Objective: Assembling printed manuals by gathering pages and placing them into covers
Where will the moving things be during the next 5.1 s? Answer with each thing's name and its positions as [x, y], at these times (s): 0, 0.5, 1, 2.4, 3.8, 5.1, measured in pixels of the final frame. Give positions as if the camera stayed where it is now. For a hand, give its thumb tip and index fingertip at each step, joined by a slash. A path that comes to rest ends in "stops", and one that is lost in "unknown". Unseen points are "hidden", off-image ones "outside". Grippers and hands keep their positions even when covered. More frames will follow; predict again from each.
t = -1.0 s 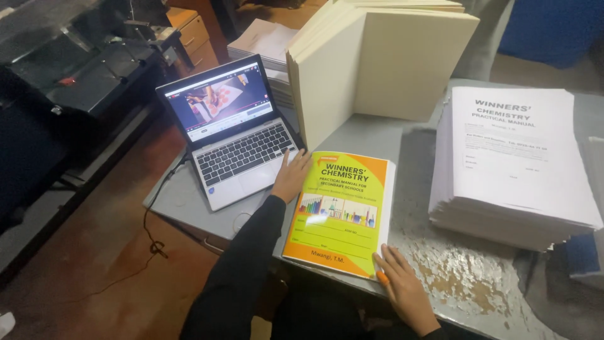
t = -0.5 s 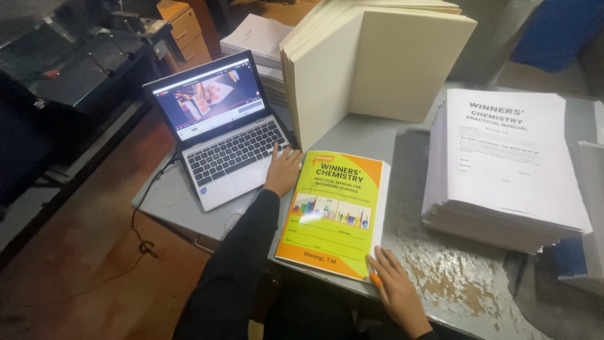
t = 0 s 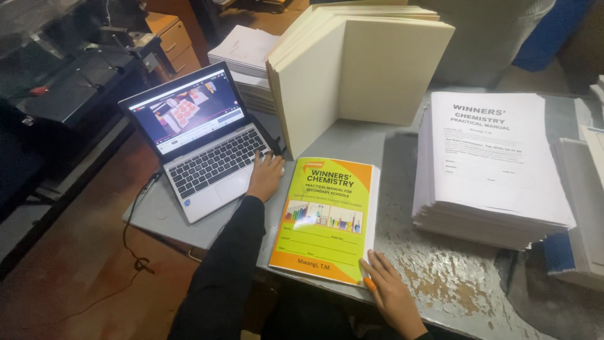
folded manual cover with cream inside: [341, 72] [341, 72] [341, 72] [341, 72] [345, 75] [363, 89]
left hand: [283, 170]/[285, 159] [288, 210]/[284, 192] [323, 247]/[318, 222] [288, 97]/[282, 69] [306, 87]/[305, 86] [328, 146]/[336, 125]
right hand: [365, 283]/[362, 260] [366, 279]/[363, 257] [401, 264]/[405, 246] [427, 206]/[455, 186] stops

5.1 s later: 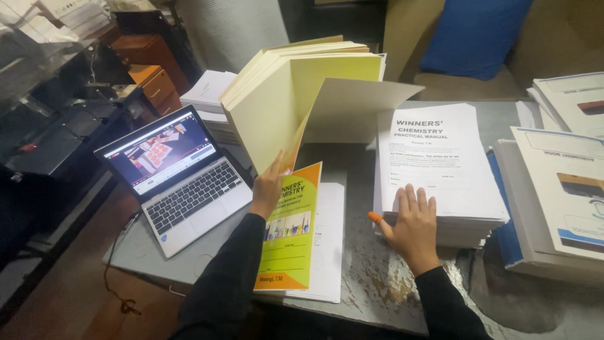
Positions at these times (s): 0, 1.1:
folded manual cover with cream inside: [316, 115] [278, 268]
left hand: [283, 170]/[286, 150] [205, 268]/[194, 250]

